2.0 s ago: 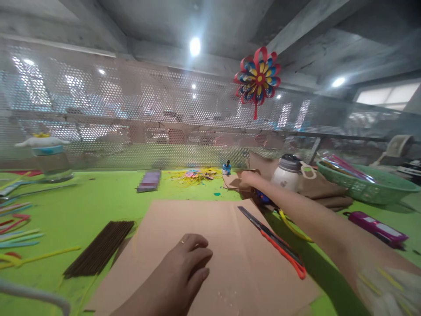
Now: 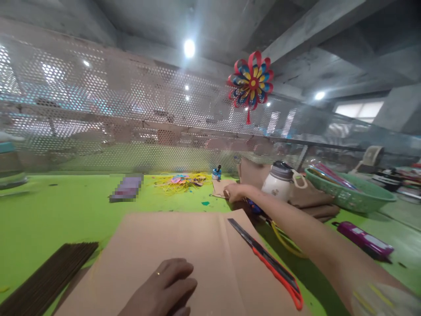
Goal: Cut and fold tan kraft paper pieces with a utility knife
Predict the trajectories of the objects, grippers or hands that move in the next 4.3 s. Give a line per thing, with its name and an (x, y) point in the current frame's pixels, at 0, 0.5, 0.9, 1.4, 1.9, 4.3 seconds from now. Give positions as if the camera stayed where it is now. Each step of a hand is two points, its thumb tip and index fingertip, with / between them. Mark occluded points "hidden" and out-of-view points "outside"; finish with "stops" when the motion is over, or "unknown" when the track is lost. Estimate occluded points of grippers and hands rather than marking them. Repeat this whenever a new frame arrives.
small tan kraft paper piece: (222, 188) (221, 186) (245, 192) (305, 207) (255, 206) (241, 185)

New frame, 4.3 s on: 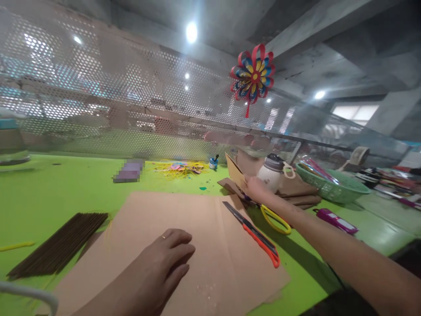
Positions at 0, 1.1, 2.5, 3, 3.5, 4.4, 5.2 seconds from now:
small tan kraft paper piece: (236, 174) (224, 184) hidden hidden hidden (234, 192) (234, 192)
rectangular tan kraft paper sheet: (199, 248) (199, 248) (199, 248) (199, 248) (199, 248) (212, 273) (236, 312)
right hand: (239, 187)/(241, 181) (237, 195)/(236, 190) (241, 183)/(243, 175) (249, 180)/(250, 166) (247, 184)/(246, 171) (230, 299)/(212, 276) outside/(242, 282)

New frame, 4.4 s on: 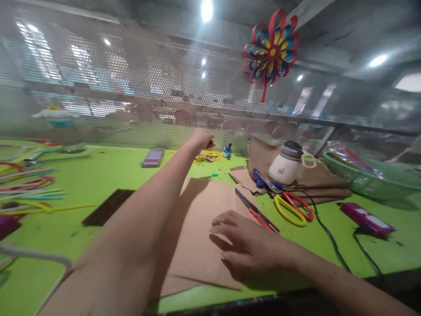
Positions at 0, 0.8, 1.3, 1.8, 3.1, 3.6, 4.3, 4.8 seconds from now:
rectangular tan kraft paper sheet: (210, 239) (226, 264) (235, 275) (232, 236) (229, 202) (233, 207) (234, 220) (231, 216)
left hand: (218, 133)/(214, 134) (194, 268)/(207, 258) outside/(211, 270) (198, 262)/(207, 263) (215, 207)/(218, 217) (222, 213)/(220, 214) (226, 218)/(227, 205) (225, 214)/(226, 214)
right hand: (225, 259)/(212, 241) (258, 291)/(237, 250) (295, 311)/(262, 276) (245, 247)/(232, 235) (244, 228)/(232, 222) (257, 206)/(254, 193) (256, 213)/(254, 195) (252, 206)/(240, 205)

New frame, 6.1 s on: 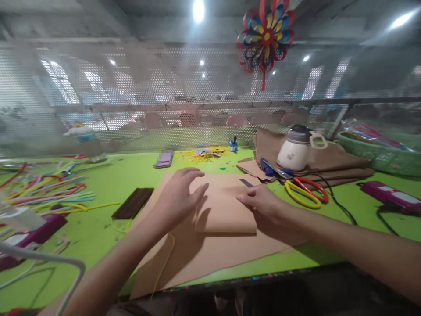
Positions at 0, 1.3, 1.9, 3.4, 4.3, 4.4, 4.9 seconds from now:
rectangular tan kraft paper sheet: (225, 211) (218, 218) (217, 219) (224, 222) stops
left hand: (206, 185)/(205, 178) (223, 196)/(223, 200) (221, 196)/(224, 195) (228, 254)/(228, 248) (213, 253)/(214, 246) (212, 254)/(212, 250) (206, 247)/(210, 252)
right hand: (234, 198)/(243, 206) (229, 245)/(222, 225) (229, 254)/(227, 240) (246, 257)/(232, 237) (261, 252)/(246, 234) (263, 253)/(248, 235) (268, 261)/(251, 236)

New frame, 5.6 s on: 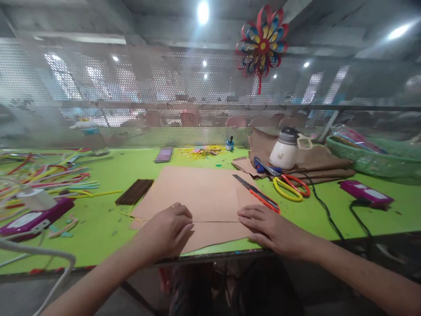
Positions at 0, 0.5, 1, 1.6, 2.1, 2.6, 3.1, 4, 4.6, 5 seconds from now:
rectangular tan kraft paper sheet: (215, 206) (215, 205) (214, 206) (215, 201) (217, 195) (215, 194) (213, 192) (207, 201) (210, 203) (211, 204)
orange utility knife: (258, 194) (258, 194) (258, 194) (256, 184) (279, 191) (276, 190) (269, 192) (248, 208) stops
left hand: (195, 221)/(191, 233) (217, 193)/(213, 189) (213, 190)/(211, 194) (214, 185)/(210, 189) (214, 178)/(212, 181) (214, 176)/(214, 173) (214, 177)/(210, 175) (212, 184)/(214, 181) (214, 188)/(217, 189) (214, 190)/(216, 189)
right hand: (249, 239)/(238, 223) (248, 236)/(235, 219) (250, 229)/(238, 217) (259, 190)/(259, 190) (287, 196)/(281, 187) (284, 196)/(278, 187) (277, 198)/(271, 191) (258, 209)/(248, 205) (257, 210)/(246, 207) (258, 212)/(248, 210)

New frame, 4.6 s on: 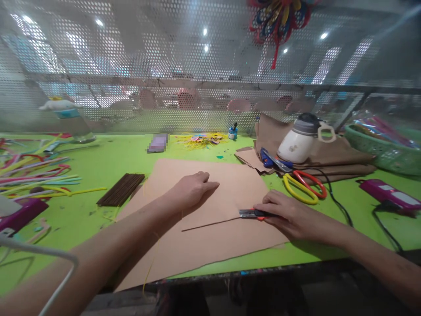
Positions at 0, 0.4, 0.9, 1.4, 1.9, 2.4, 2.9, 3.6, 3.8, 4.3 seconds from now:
rectangular tan kraft paper sheet: (209, 205) (210, 206) (210, 207) (216, 212) (218, 214) (218, 215) stops
orange utility knife: (258, 214) (257, 215) (255, 213) (263, 216) (266, 221) (262, 223) (256, 227) (238, 230) (238, 233) (224, 235)
left hand: (215, 188)/(217, 187) (215, 189)/(217, 187) (214, 189)/(215, 187) (226, 204)/(221, 195) (228, 203)/(231, 201) stops
right hand: (267, 219)/(253, 213) (268, 221)/(255, 217) (262, 218)/(249, 214) (270, 221)/(259, 220) (276, 228)/(261, 222) (273, 229)/(260, 226) (267, 232)/(258, 232) (251, 237)/(243, 238) (249, 239)/(240, 239) (239, 244)/(231, 245)

